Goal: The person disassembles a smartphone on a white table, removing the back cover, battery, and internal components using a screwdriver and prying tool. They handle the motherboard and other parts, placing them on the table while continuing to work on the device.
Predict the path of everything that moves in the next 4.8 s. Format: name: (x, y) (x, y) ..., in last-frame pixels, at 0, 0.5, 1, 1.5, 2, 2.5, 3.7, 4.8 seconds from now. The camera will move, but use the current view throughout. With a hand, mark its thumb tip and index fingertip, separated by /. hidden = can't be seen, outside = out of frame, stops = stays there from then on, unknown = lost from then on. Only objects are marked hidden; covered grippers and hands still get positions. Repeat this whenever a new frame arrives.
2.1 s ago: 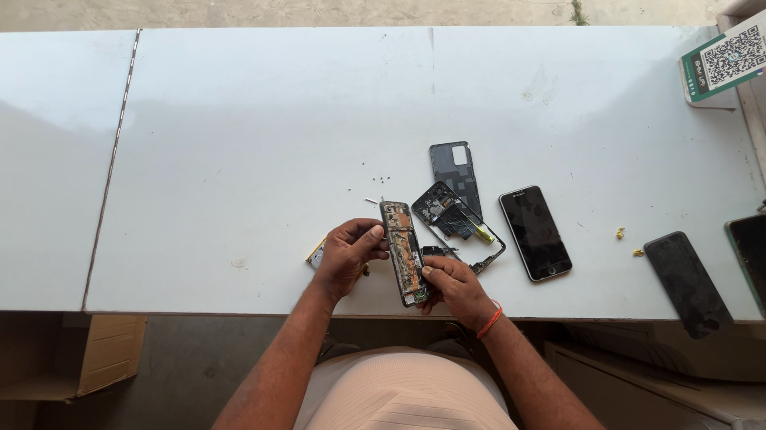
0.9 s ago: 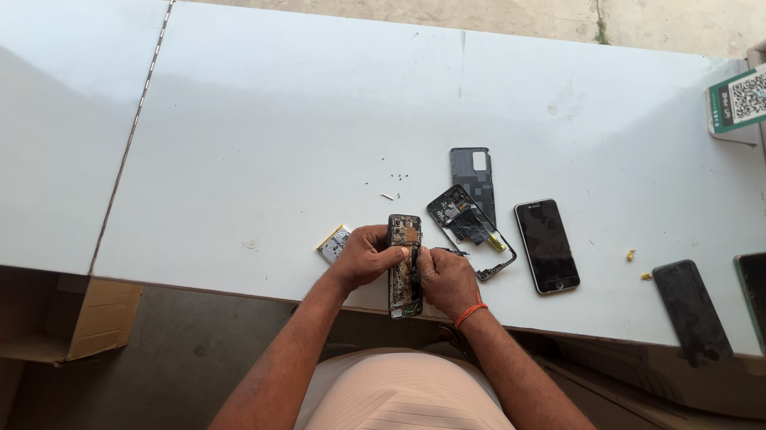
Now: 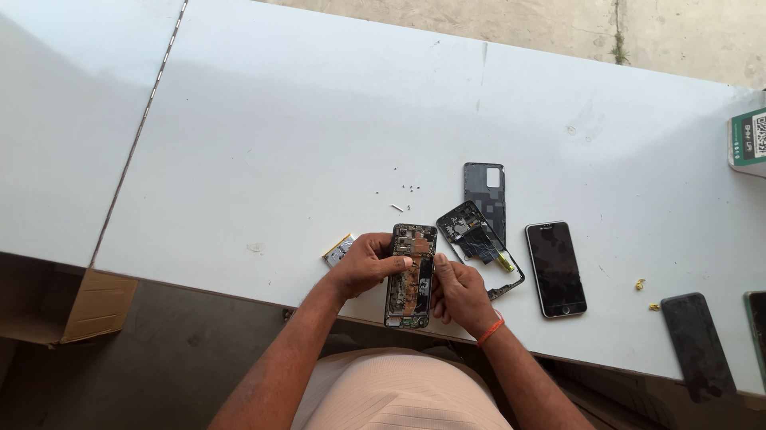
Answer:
opened smartphone chassis: (410, 276) (416, 260) (436, 249) (438, 255) (431, 255) (429, 254) (412, 260) (412, 261)
left hand: (409, 264)/(413, 256) (410, 247)/(415, 244) (400, 234)/(407, 231) (409, 244)/(410, 242) (405, 237)/(407, 238) (401, 239)/(405, 236) (403, 253)/(408, 242) (405, 251)/(406, 244)
right hand: (440, 257)/(431, 286) (407, 295)/(437, 247) (466, 265)/(422, 258) (473, 261)/(426, 261) (461, 261)/(421, 261) (457, 261)/(420, 259) (420, 256)/(427, 248) (420, 254)/(429, 257)

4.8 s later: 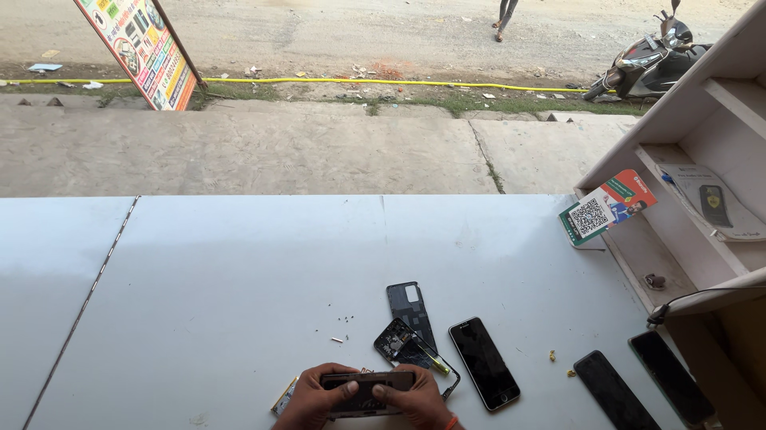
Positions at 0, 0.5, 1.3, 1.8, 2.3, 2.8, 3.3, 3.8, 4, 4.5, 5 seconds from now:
left hand: (357, 383)/(358, 375) (361, 378)/(366, 371) (366, 370)/(367, 367) (362, 375)/(367, 370) (369, 380)/(370, 369) (370, 381)/(369, 369) (350, 369)/(353, 363) (357, 386)/(360, 369) (358, 387)/(361, 370) (359, 396)/(364, 380) (367, 390)/(368, 381)
right hand: (372, 382)/(382, 383) (365, 375)/(369, 375) (360, 370)/(371, 372) (367, 375)/(374, 373) (367, 380)/(376, 384) (370, 380)/(376, 381) (371, 380)/(374, 370) (376, 385)/(383, 375) stops

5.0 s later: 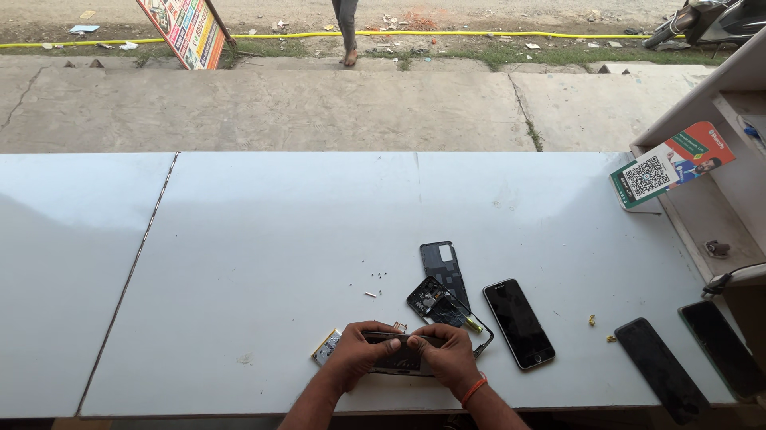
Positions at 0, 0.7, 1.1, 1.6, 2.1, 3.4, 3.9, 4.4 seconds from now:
opened smartphone chassis: (402, 355) (398, 340) (402, 339) (402, 350) (406, 344) (408, 328) (415, 341) (405, 331)
left hand: (398, 343)/(399, 335) (389, 330)/(391, 326) (392, 329)/(392, 325) (394, 339)/(397, 333) (405, 334)/(404, 330) (397, 330)/(387, 318) (399, 339)/(397, 324) (410, 317)/(408, 322)
right hand: (409, 340)/(410, 337) (408, 345)/(416, 334) (407, 343)/(418, 335) (413, 333)/(418, 330) (408, 329)/(413, 333) (415, 336)/(422, 331) (433, 327)/(429, 327) (403, 303)/(409, 307)

